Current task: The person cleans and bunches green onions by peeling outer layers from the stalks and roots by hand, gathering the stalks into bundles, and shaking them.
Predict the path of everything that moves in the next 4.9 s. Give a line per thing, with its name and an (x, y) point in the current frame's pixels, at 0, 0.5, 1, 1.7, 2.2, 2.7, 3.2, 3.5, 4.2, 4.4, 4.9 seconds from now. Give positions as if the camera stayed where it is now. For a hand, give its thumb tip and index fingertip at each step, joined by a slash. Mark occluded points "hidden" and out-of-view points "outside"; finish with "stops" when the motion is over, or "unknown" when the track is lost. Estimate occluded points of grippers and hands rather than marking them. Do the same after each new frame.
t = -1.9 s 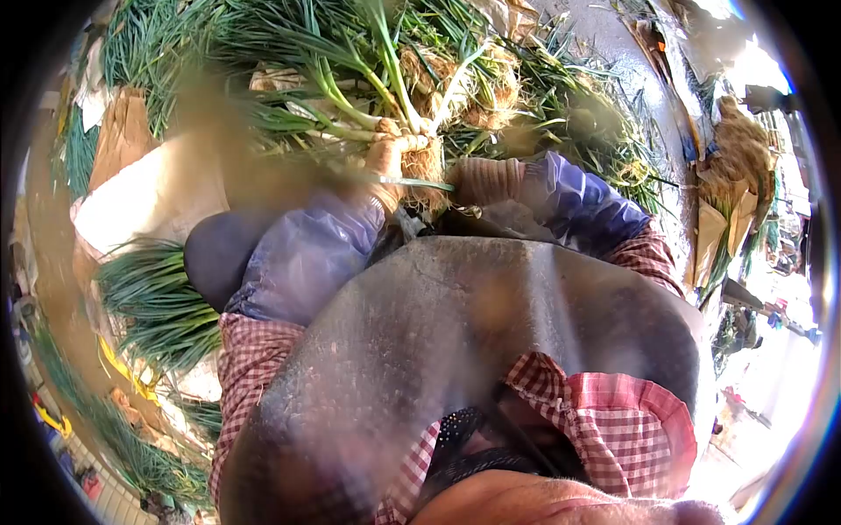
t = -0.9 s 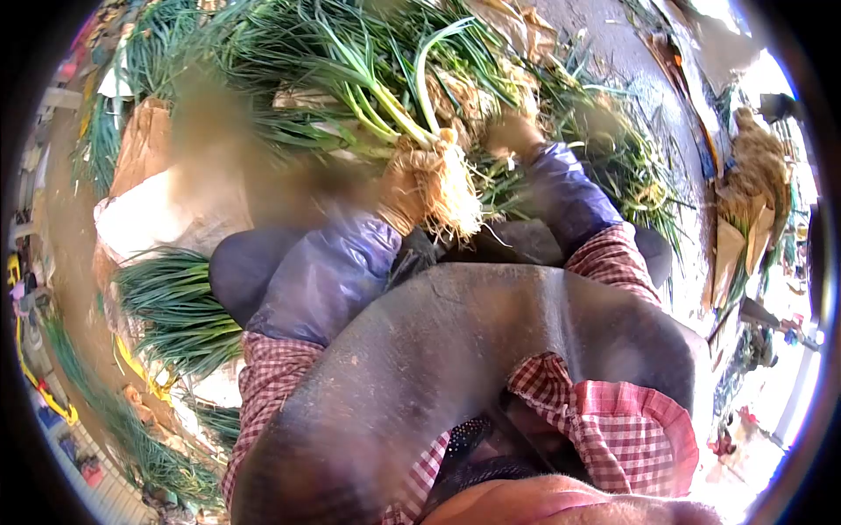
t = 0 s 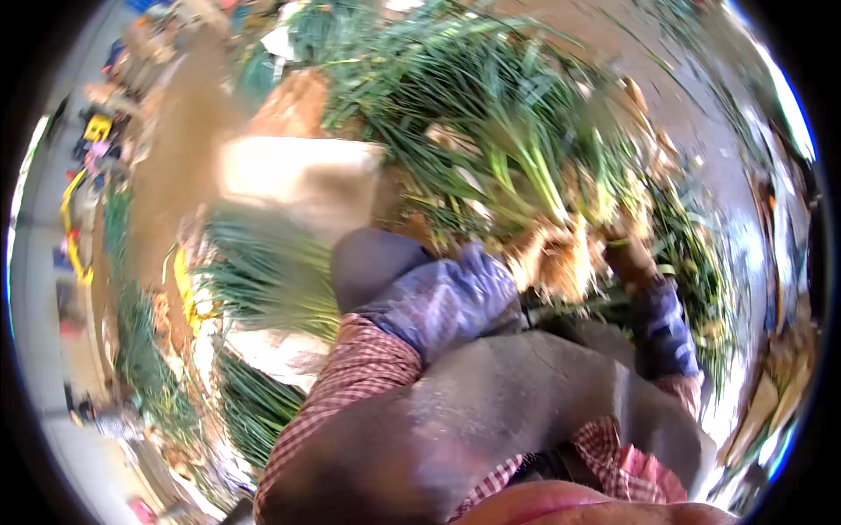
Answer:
bunch of green onions with roots: (536, 186) (544, 191) (551, 208) (557, 202) (556, 210) (542, 203) (540, 202) (544, 204) (551, 195) (569, 206) (605, 156)
left hand: (569, 234)/(577, 220) (566, 234)/(571, 223) (571, 255)/(579, 246) (572, 235)/(580, 228) (573, 256)/(583, 245) (570, 245)/(576, 234) (568, 245)/(575, 238) (570, 254)/(578, 249) (552, 222)/(568, 234) (566, 242)/(581, 243) (589, 171)/(604, 175)
right hand: (609, 231)/(598, 225) (588, 238)/(586, 228) (602, 225)/(597, 218) (645, 251)/(636, 253) (622, 235)/(600, 243) (630, 216)/(626, 216) (594, 234)/(580, 241) (573, 233)/(571, 231) (559, 270)/(566, 268) (582, 315)/(579, 292) (651, 303)/(651, 290)

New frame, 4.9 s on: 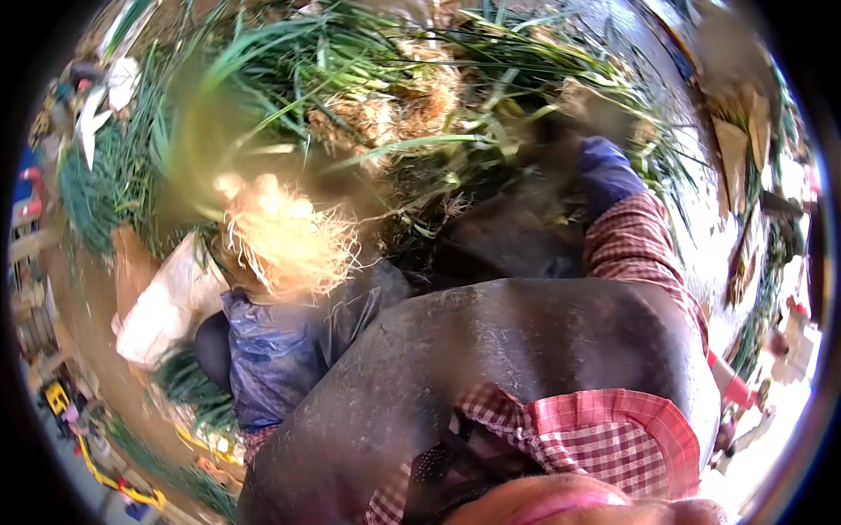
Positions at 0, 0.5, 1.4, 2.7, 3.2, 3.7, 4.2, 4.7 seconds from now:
bunch of green onions with roots: (230, 164) (272, 204) (241, 253) (246, 246) (256, 248) (260, 247) (260, 240) (254, 251)
loose green onion leaves: hidden hidden hidden hidden hidden (376, 43) (401, 44) (545, 49)
left hand: (232, 200)/(241, 192) (312, 242)/(328, 199) (282, 291)/(286, 242) (291, 293)/(303, 242) (297, 288)/(310, 238) (298, 292)/(315, 242) (291, 279)/(314, 234) (293, 286)/(305, 238)
right hand: (526, 149)/(518, 135) (450, 65)/(447, 68) (350, 101)/(346, 80) (394, 50)/(392, 46) (331, 71)/(326, 61) (432, 49)/(402, 46) (450, 72)/(447, 70) (686, 79)/(679, 65)

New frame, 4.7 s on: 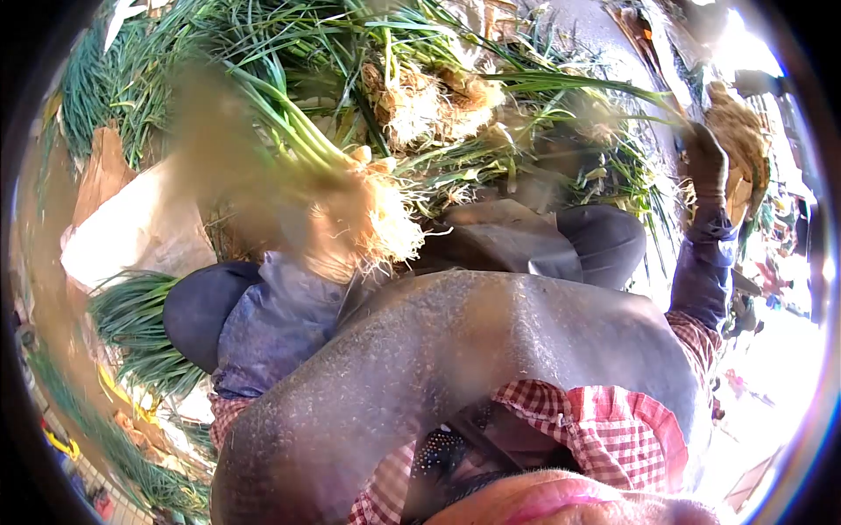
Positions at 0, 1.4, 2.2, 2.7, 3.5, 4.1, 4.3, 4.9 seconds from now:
bunch of green onions with roots: (309, 144) (291, 142) (295, 146) (307, 144) (299, 154) (315, 148) (305, 146) (300, 149)
single green onion stalk: hidden (372, 77) (344, 83) (355, 96) hidden hidden hidden hidden
left hand: (345, 191)/(364, 153) (345, 189)/(353, 151) (356, 196)/(364, 177) (365, 191)/(366, 166) (345, 195)/(369, 151) (362, 186)/(365, 161) (359, 187)/(363, 158) (353, 189)/(356, 156)
right hand: (691, 135)/(689, 125) (375, 121)/(364, 128) (348, 158)/(338, 130) (377, 92)/(376, 98) (410, 184)/(401, 172) (419, 119)/(415, 117) (422, 112)/(421, 99) (400, 123)/(382, 111)

